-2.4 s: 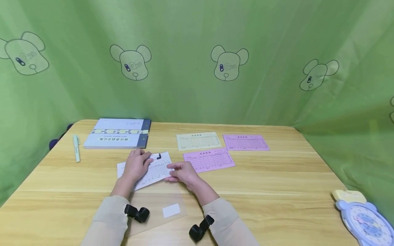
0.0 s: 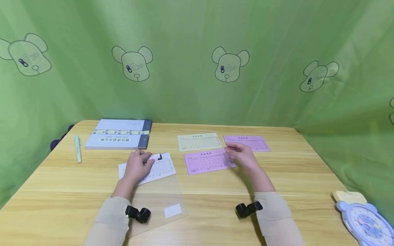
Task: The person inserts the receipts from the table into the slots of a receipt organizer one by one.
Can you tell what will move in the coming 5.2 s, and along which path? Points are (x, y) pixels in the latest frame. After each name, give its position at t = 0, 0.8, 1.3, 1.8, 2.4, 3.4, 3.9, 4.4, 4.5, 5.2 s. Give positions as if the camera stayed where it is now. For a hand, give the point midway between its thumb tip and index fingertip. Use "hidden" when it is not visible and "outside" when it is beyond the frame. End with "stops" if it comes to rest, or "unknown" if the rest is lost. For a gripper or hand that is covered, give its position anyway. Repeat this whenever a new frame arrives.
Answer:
pink receipt: (209, 162) (209, 162) (209, 162) (209, 163) (208, 161) (207, 163) (197, 156) (181, 170) (177, 172) (156, 176)
right hand: (235, 147) (237, 155) (235, 157) (235, 158) (235, 158) (237, 157) (229, 154) (212, 164) (209, 165) (187, 171)

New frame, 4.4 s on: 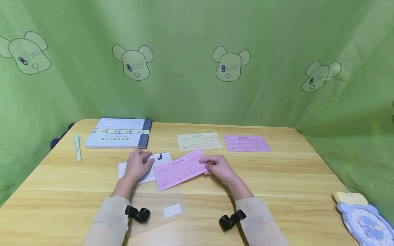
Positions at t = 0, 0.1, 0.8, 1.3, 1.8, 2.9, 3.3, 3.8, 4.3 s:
pink receipt: (181, 170) (177, 171) (156, 176) (150, 175) (149, 175) (149, 174) (149, 173) (149, 171) (149, 170)
right hand: (212, 164) (209, 165) (187, 171) (180, 171) (180, 171) (180, 170) (180, 168) stops

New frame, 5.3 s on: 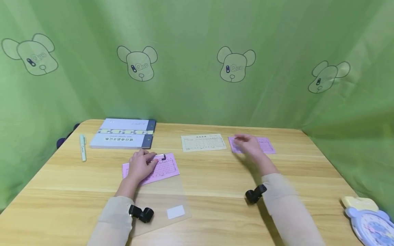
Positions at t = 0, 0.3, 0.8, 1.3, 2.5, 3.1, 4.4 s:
pink receipt: (254, 145) (254, 145) (254, 145) (251, 145) (247, 153) (249, 154) (207, 157)
right hand: (242, 138) (261, 133) (277, 142) (275, 145) (274, 149) (277, 155) (239, 155)

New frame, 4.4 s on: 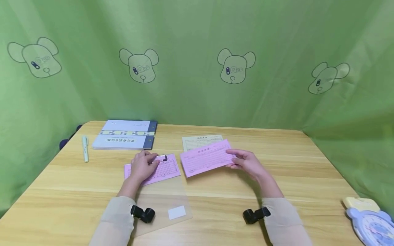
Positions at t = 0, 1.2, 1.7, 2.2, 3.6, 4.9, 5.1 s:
pink receipt: (207, 158) (160, 175) (155, 175) (155, 175) (154, 172) stops
right hand: (239, 156) (189, 172) (185, 172) (184, 172) (182, 167) (229, 139) (230, 140)

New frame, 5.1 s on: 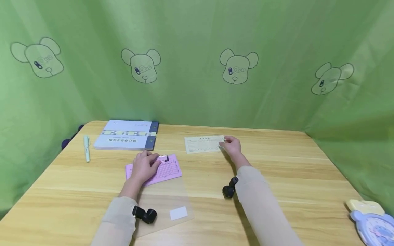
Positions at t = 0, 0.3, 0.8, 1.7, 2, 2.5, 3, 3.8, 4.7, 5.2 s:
pale yellow receipt: (206, 144) (208, 144) (208, 146) (204, 152) (205, 152) (205, 154) (204, 156) (209, 155) (177, 175) (159, 179)
right hand: (232, 140) (233, 141) (233, 143) (231, 145) (231, 148) (230, 147) (234, 152) (240, 154) (209, 169) (191, 174)

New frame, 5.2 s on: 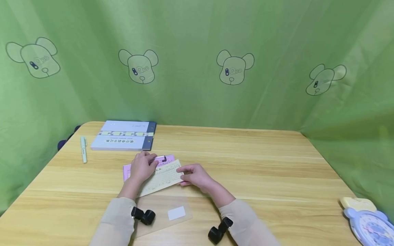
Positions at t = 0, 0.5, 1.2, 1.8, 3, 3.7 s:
pale yellow receipt: (157, 179) (153, 178) (153, 177) (153, 176) (153, 172) hidden
right hand: (189, 173) (185, 172) (185, 172) (185, 172) (182, 167) unknown

